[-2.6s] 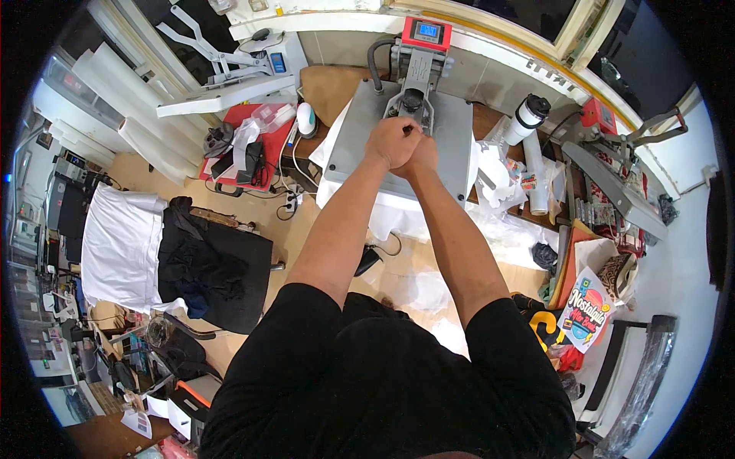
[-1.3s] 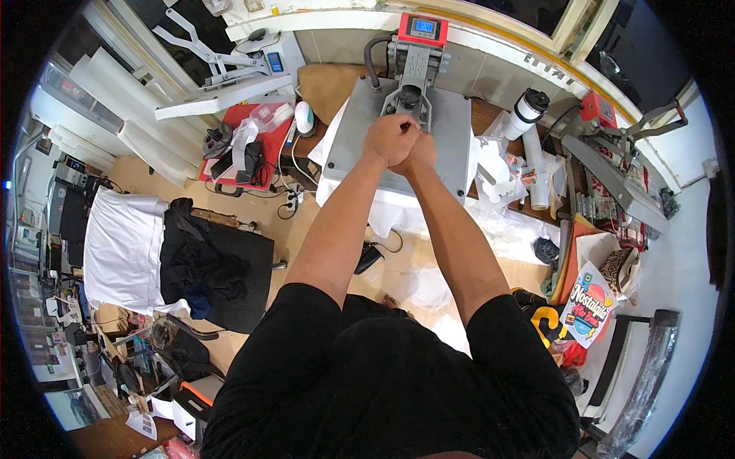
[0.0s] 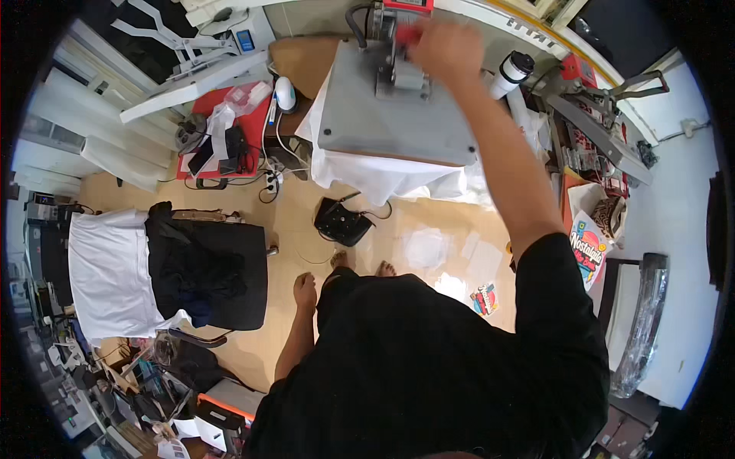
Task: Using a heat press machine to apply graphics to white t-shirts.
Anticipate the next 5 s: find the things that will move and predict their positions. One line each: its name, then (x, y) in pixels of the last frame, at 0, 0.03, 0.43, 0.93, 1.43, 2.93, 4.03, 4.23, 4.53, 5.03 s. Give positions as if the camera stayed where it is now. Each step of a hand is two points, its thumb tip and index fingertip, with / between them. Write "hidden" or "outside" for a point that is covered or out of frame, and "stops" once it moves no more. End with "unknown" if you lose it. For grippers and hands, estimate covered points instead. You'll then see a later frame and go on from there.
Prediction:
gray heat press with red controller: (397, 101) (400, 97) (400, 67) (419, 92) (413, 112) stops
brown protective sheet: (390, 158) (390, 158) (390, 158) (404, 150) (405, 181) (421, 85) (345, 112) stops
white printed t-shirt: (385, 176) (385, 176) (385, 176) (392, 200) (390, 207) stops
left hand: (319, 263)/(318, 258) (318, 261)/(319, 258) (374, 180)/(381, 176) (375, 231)/(375, 220) (274, 255)/(273, 252) (317, 68)/(317, 69) (285, 296)/(280, 298) (292, 294)/(291, 298) (293, 280)/(286, 276) (293, 291)/(285, 288)
right hand: (406, 68)/(418, 63) (416, 25)/(430, 22) (371, 160)/(365, 142) (468, 204)/(465, 202) (464, 179)/(470, 179) (482, 166)/(484, 163) (410, 219)/(428, 192) (415, 215)/(436, 190) (415, 224)/(424, 197) (425, 217)/(426, 213)

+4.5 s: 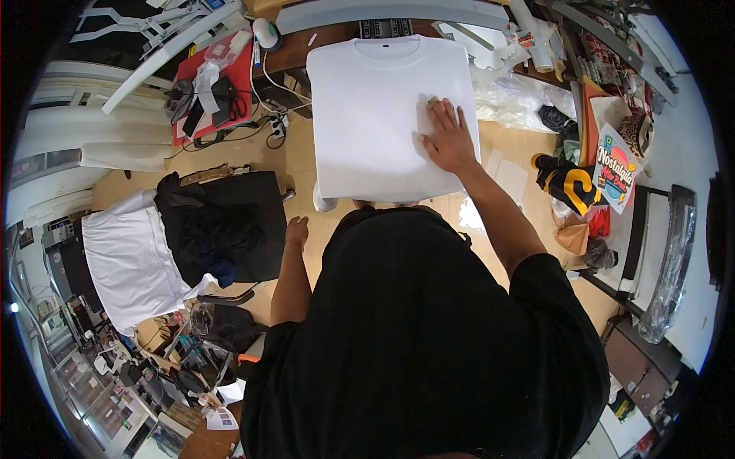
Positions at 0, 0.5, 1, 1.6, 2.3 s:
white printed t-shirt: (392, 120) (392, 120) (392, 120) (392, 120) (403, 135)
small clear transfer film: (439, 108) (439, 108) (441, 111) (456, 112) hidden
right hand: (425, 137)/(431, 107) (435, 128)/(436, 124) (438, 121)/(439, 121) (472, 113)/(471, 115) (438, 226)/(439, 225)

